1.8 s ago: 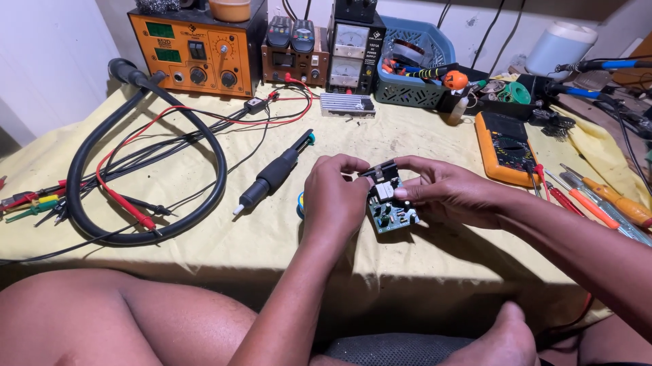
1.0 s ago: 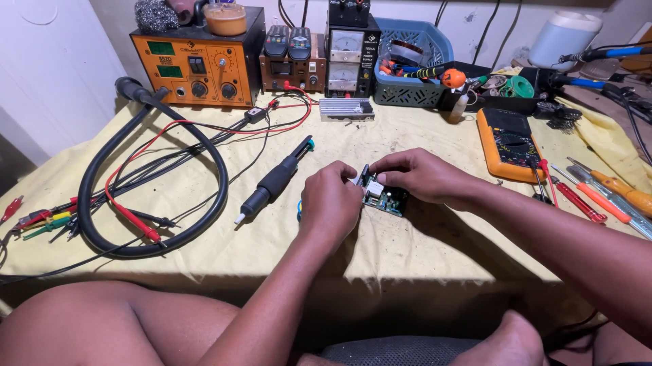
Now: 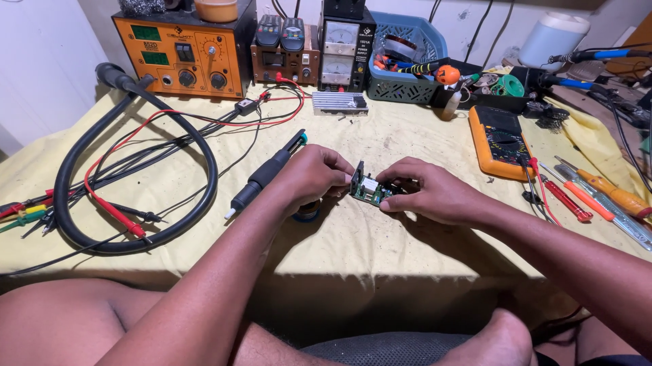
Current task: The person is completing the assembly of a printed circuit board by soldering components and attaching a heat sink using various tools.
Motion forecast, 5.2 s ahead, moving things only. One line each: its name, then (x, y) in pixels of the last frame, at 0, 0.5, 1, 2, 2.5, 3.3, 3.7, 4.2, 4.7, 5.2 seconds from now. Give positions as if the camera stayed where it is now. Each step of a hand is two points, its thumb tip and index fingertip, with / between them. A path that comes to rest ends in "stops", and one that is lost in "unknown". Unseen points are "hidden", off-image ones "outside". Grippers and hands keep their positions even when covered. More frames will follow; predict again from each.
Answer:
yellow-handled screwdriver: (609, 190) (609, 190) (609, 190) (609, 190) (609, 190) (627, 162) (440, 197) (423, 201) (420, 198) (425, 192)
left hand: (350, 181)/(356, 177) (350, 181)/(352, 184) (349, 182)/(351, 184) (353, 179)/(351, 190) (353, 179)/(352, 189) (351, 181)/(350, 192) (350, 185)/(353, 185) stops
right hand: (383, 207)/(377, 180) (383, 206)/(376, 179) (382, 205)/(377, 178) (437, 78)/(452, 68) (449, 74)/(464, 61) (636, 158)/(619, 158) (451, 204)/(434, 186) (427, 207)/(414, 193) (425, 206)/(413, 192) (429, 196)/(417, 183)

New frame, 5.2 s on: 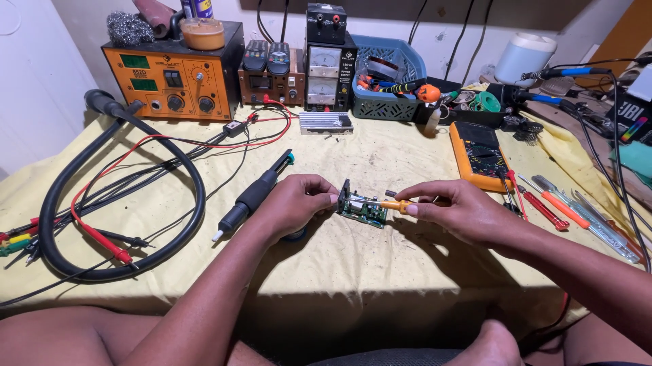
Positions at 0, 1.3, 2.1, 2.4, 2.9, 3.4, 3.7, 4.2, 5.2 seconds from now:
green circuit board with heat sink: (362, 208) (361, 208) (362, 209) (362, 209) (362, 209) (363, 209) (365, 210) (369, 192) (385, 174)
yellow-handled screwdriver: (403, 206) (404, 206) (397, 207) (397, 206) (399, 207) (401, 209) (422, 194) (408, 196) hidden
left hand: (334, 201)/(338, 199) (334, 200)/(338, 200) (333, 200)/(338, 199) (332, 199)/(338, 200) (331, 199)/(338, 198) (332, 201)/(338, 198) (346, 197)/(334, 186) (350, 172)/(356, 164) (380, 153)/(375, 141)
right hand: (409, 209)/(398, 197) (406, 200)/(402, 210) (397, 210)/(383, 203) (397, 207)/(383, 201) (398, 202)/(386, 202) (398, 203)/(388, 208) (417, 196)/(410, 193) (410, 196)/(405, 183) (397, 171)/(369, 157)

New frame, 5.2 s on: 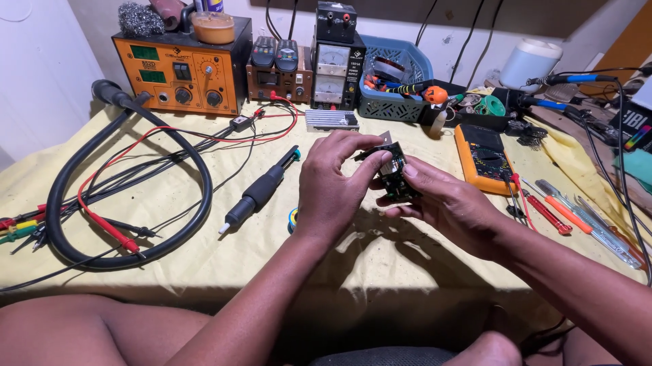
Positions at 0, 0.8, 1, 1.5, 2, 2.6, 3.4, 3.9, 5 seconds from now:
green circuit board with heat sink: (392, 173) (390, 178) (388, 184) (374, 182) (382, 192) (375, 191) (368, 171) (368, 171) (397, 173)
left hand: (388, 151)/(384, 139) (361, 146)/(350, 136) (366, 154)/(362, 151) (364, 167)/(363, 156) (372, 169)/(374, 154) (364, 153)/(378, 170) (389, 162)/(380, 169) (391, 167)/(380, 168) (395, 187)/(391, 167)
right hand: (404, 169)/(376, 156) (406, 171)/(377, 167) (402, 175)/(377, 179) (387, 183)/(375, 181) (399, 147)/(376, 188) (379, 152)/(370, 185) (378, 156)/(364, 179) (379, 156)/(363, 179) (407, 145)/(378, 170)

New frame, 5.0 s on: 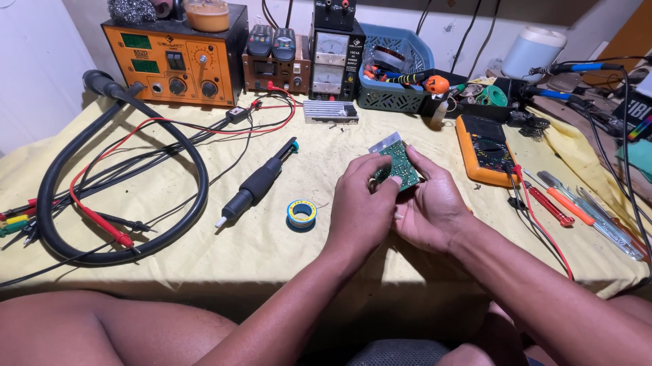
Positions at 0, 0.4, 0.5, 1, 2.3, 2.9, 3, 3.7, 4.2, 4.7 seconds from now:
green circuit board with heat sink: (396, 166) (400, 163) (400, 163) (406, 164) (374, 159) (354, 131) (353, 133) (365, 140) stops
left hand: (394, 180)/(390, 160) (398, 187)/(396, 162) (399, 188)/(397, 162) (415, 186)/(406, 163) (372, 153)/(383, 163) (378, 172)/(363, 174) (378, 174)/(363, 177) (379, 201)/(370, 185) (385, 152)/(378, 220) (382, 151)/(360, 213)
right hand: (406, 136)/(376, 162) (410, 144)/(379, 156) (412, 145)/(383, 157) (421, 145)/(392, 159) (367, 164)/(378, 163) (348, 144)/(364, 139) (349, 144)/(364, 138) (386, 153)/(402, 138) (444, 156)/(423, 222) (438, 160)/(430, 226)

